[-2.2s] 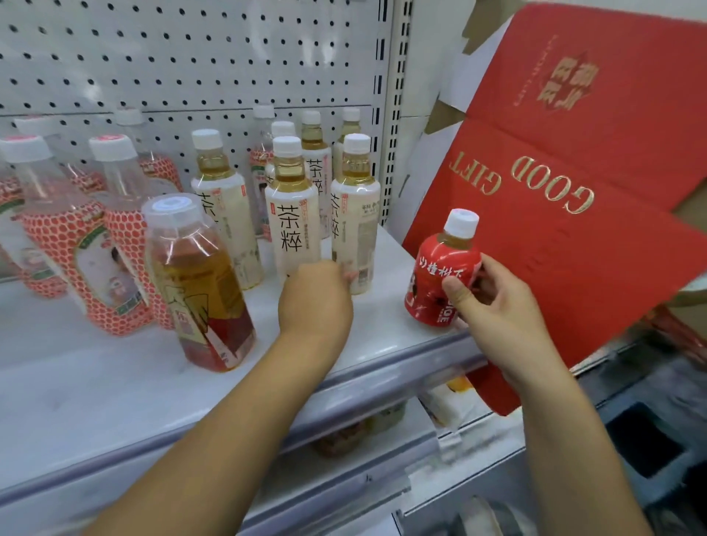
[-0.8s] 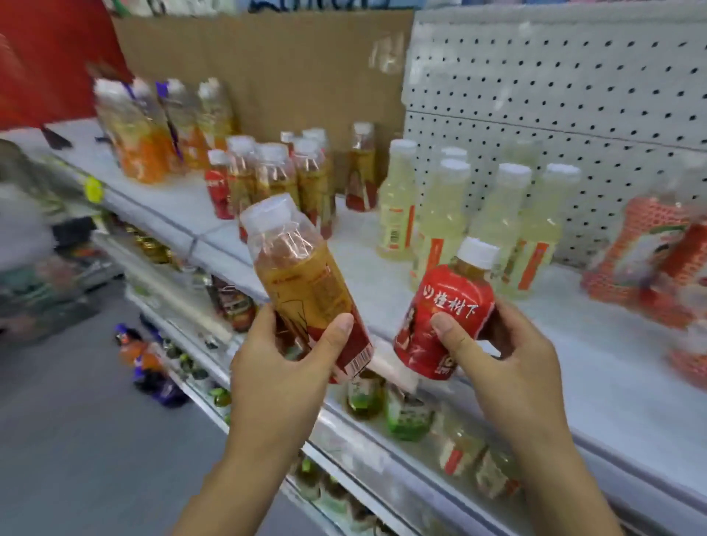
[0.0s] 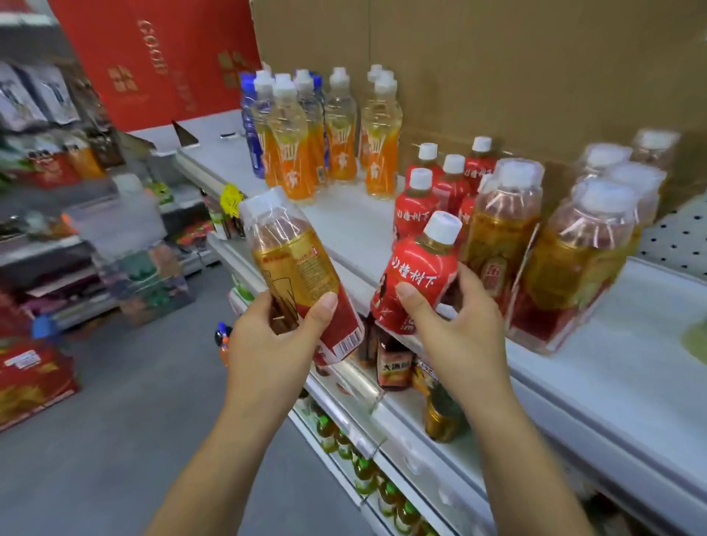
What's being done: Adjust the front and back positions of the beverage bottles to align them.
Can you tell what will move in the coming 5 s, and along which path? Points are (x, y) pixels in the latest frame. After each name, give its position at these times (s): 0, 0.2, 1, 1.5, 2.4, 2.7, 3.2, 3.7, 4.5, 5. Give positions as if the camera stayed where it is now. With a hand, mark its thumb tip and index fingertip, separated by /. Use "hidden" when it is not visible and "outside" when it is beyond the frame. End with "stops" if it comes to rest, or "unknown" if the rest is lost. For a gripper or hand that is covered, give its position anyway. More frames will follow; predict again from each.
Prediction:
small red juice bottle: (415, 279) (398, 238) (387, 221) (381, 211) (381, 211) (381, 211) hidden hidden hidden hidden
amber energy drink bottle with clear cup lid: (300, 276) (286, 235) (338, 190) (449, 235) (463, 228) hidden hidden hidden hidden hidden
amber energy drink bottle with clear cup lid: hidden hidden (476, 224) (531, 248) (501, 235) hidden hidden hidden hidden hidden
blue drink bottle with peach label: hidden hidden hidden hidden hidden (248, 116) (248, 116) (258, 123) (268, 110) (280, 106)
blue drink bottle with lime label: hidden hidden hidden hidden hidden (286, 87) (286, 87) (286, 87) (271, 99) (270, 97)
left hand: (331, 294)/(317, 282) (305, 242)/(298, 239) (315, 212)/(340, 198) (445, 255)/(454, 230) (312, 254)/(328, 240) (236, 202)/(246, 195) (204, 131)/(209, 124) (246, 76)/(254, 70) (268, 78)/(273, 70) (290, 80)/(290, 71)
right hand: (400, 284)/(429, 251) (375, 240)/(416, 217) (397, 235)/(400, 238) (516, 292)/(557, 290) (352, 266)/(377, 262) (265, 222)/(286, 210) (217, 143)/(230, 127) (236, 83)/(247, 77) (284, 72)/(298, 72) (296, 79)/(304, 75)

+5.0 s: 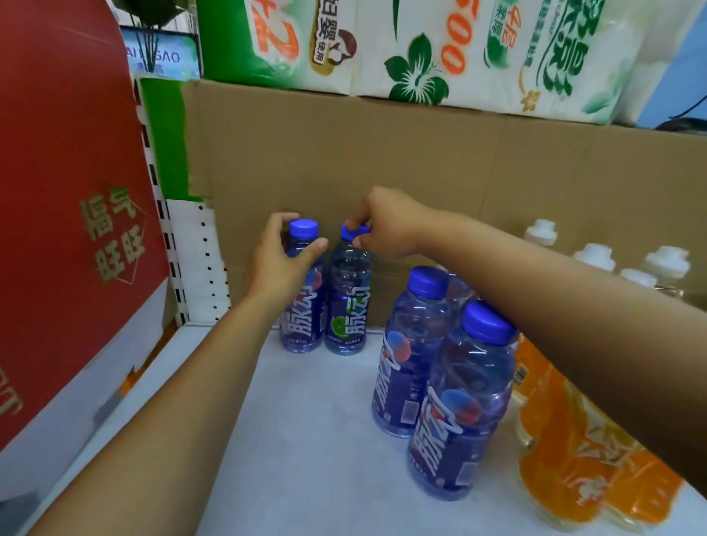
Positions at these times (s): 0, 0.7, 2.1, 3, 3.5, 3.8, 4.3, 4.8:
blue drink bottle with peach label: (303, 290) (287, 253) stops
blue drink bottle with lime label: (348, 293) (319, 272) stops
blue drink bottle with peach label: (409, 351) (392, 353) (293, 310) (226, 361) stops
blue drink bottle with peach label: (455, 287) hidden (333, 323) (274, 387) stops
blue drink bottle with peach label: (461, 403) (461, 403) (461, 403) (463, 401) (342, 360) (319, 353) (302, 345) (298, 343)
blue drink bottle with peach label: (490, 312) (490, 312) (490, 312) (499, 299) (473, 365) (422, 364) (376, 354) (363, 349)
left hand: (323, 240)/(302, 221) (365, 353)/(362, 330) (316, 338)/(290, 304) (471, 432)/(459, 354) (371, 396)/(324, 337) (331, 402)/(301, 349) (311, 387)/(293, 334) (305, 385)/(288, 332)
right hand: (356, 240)/(353, 227) (412, 315)/(389, 292) (364, 265)/(352, 247) (499, 272)/(494, 275) (470, 301)/(491, 280) (430, 297)/(429, 276) (368, 327)/(399, 268) (347, 385)/(360, 329)

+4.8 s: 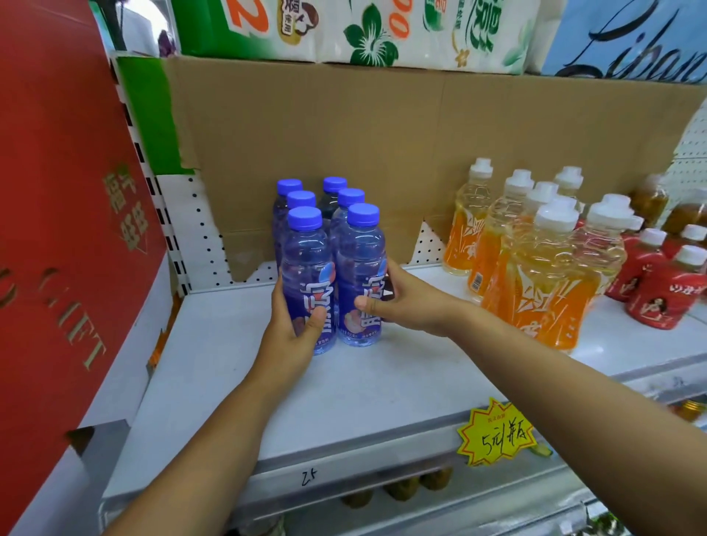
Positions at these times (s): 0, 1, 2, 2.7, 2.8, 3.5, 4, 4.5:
orange sports drink bottle: (499, 227) (499, 227) hidden (520, 190) (506, 194) (455, 214) (523, 199) (523, 199)
orange sports drink bottle: (567, 188) (567, 188) (567, 188) (561, 214) (554, 211) (522, 211) stops
orange sports drink bottle: (534, 208) (534, 208) (534, 208) (534, 208) (534, 208) (534, 208) (534, 208) (542, 220)
left hand: (322, 309)/(298, 273) (321, 312)/(301, 277) (536, 158)/(527, 157) (519, 170)/(511, 174) (502, 163)/(496, 167) (456, 162)/(456, 162) (576, 160)/(553, 172) (554, 187)/(540, 188)
right hand: (355, 301)/(356, 261) (352, 308)/(352, 275) (574, 157)/(562, 156) (553, 190)/(547, 185) (546, 189)/(539, 183) (511, 185)/(503, 180) (521, 172)/(507, 172) (521, 177)/(507, 173)

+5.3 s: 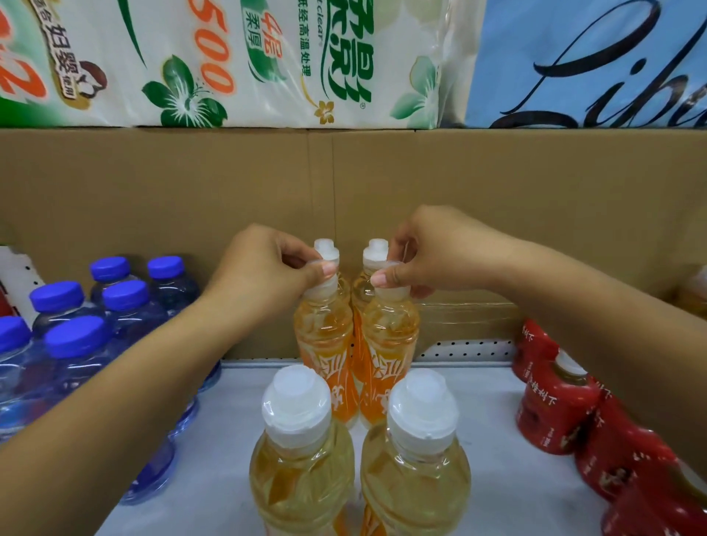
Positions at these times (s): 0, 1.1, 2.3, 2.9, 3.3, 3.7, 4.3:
small red juice bottle: (557, 406) (557, 406) (557, 406) (564, 405) (535, 376) (507, 350) (522, 351)
orange sports drink bottle: (388, 337) (373, 353) hidden hidden hidden hidden hidden
orange sports drink bottle: (325, 337) (304, 333) hidden hidden hidden hidden hidden
orange sports drink bottle: (300, 464) (305, 493) (304, 492) hidden hidden hidden hidden
orange sports drink bottle: (416, 466) (403, 489) (376, 483) hidden hidden hidden hidden
left hand: (335, 262)/(328, 263) (330, 412)/(337, 366) (498, 365)/(494, 300) (603, 360)/(582, 351) (548, 327)/(543, 325) (521, 308)/(507, 306) (530, 310)/(516, 301)
right hand: (368, 281)/(392, 275) (365, 452)/(370, 393) (557, 370)/(549, 319) (642, 345)/(628, 333) (611, 350)/(621, 347) (571, 327)/(546, 304) (635, 359)/(639, 352)

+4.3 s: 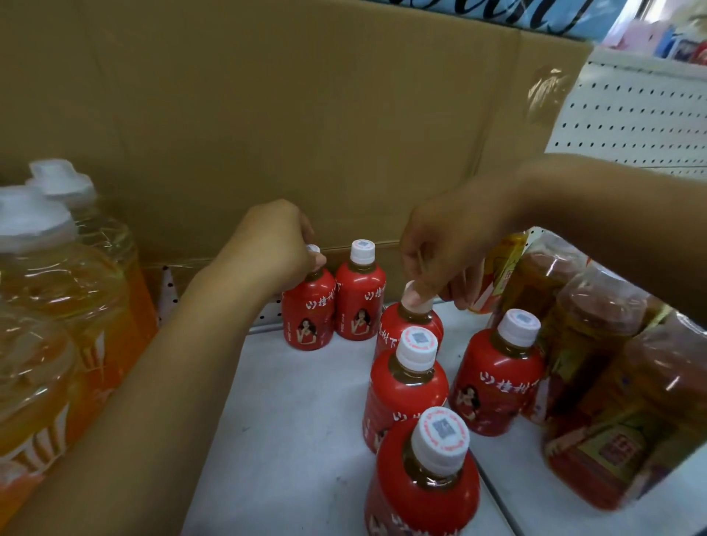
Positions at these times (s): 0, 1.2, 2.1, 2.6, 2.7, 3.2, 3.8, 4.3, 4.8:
small red juice bottle: (423, 486) (423, 486) (423, 486) (423, 486) (423, 486) (416, 491) (331, 400) (338, 393) (345, 420)
small red juice bottle: (404, 389) (390, 393) (325, 342) (326, 340) (326, 341) hidden hidden (306, 333) (306, 333)
small red juice bottle: (409, 324) (401, 306) (384, 330) (383, 329) (384, 330) (387, 328) stops
small red juice bottle: (308, 306) (298, 345) stops
small red juice bottle: (497, 376) (497, 376) (497, 376) (497, 376) (497, 376) (499, 383) (420, 387) (406, 381) (409, 387)
left hand: (324, 255)/(314, 246) (423, 360)/(405, 342) (337, 294)/(328, 279) (340, 295)/(328, 281) (346, 294)/(332, 277) (495, 493)/(475, 447) (371, 366)/(346, 358) (382, 347)/(342, 342) (504, 288)/(480, 272)
right hand: (410, 301)/(425, 291) (407, 278)/(384, 270) (393, 286)/(380, 270) (386, 287)/(371, 266) (393, 287)/(378, 258) (509, 351)/(494, 324) (418, 345)/(407, 319) (416, 340)/(405, 294) (648, 326)/(641, 295)

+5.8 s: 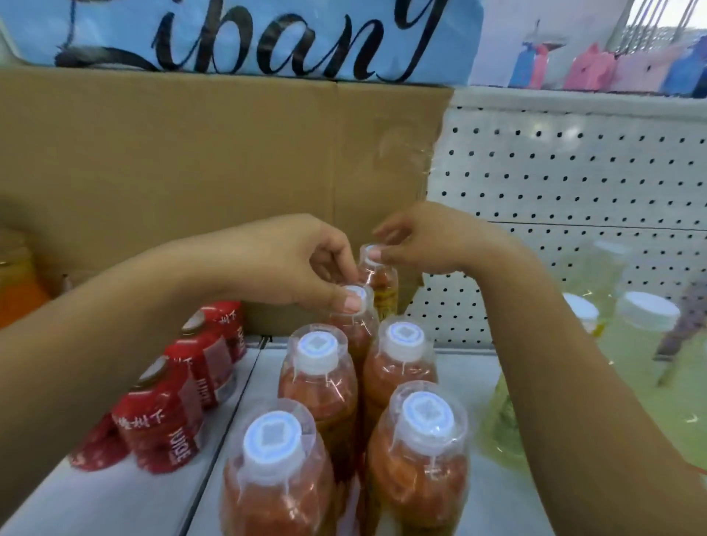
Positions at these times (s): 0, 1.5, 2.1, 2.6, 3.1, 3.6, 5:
amber energy drink bottle with clear cup lid: (278, 477) (278, 477) (278, 477) (278, 477) (278, 477) (278, 477) (294, 482)
amber energy drink bottle with clear cup lid: (416, 466) (416, 466) (416, 466) (416, 466) (416, 466) (416, 466) (408, 518)
amber energy drink bottle with clear cup lid: (320, 387) (320, 387) (324, 390) (311, 340) (317, 344) (328, 343) (302, 365)
amber energy drink bottle with clear cup lid: (398, 362) (398, 362) (396, 359) (373, 343) (382, 344) (384, 342) (370, 391)
amber energy drink bottle with clear cup lid: (353, 320) (341, 301) (337, 286) stops
left hand: (364, 304)/(361, 286) (345, 258)/(355, 249) (333, 346)/(348, 309) (313, 274)/(328, 261) (322, 295)/(334, 259) (339, 298)/(345, 264) outside/(299, 410)
right hand: (366, 251)/(370, 232) (375, 277)/(364, 261) (380, 336)/(368, 314) (355, 290)/(359, 278) (368, 299)/(350, 256) (374, 298)/(367, 270) outside/(398, 407)

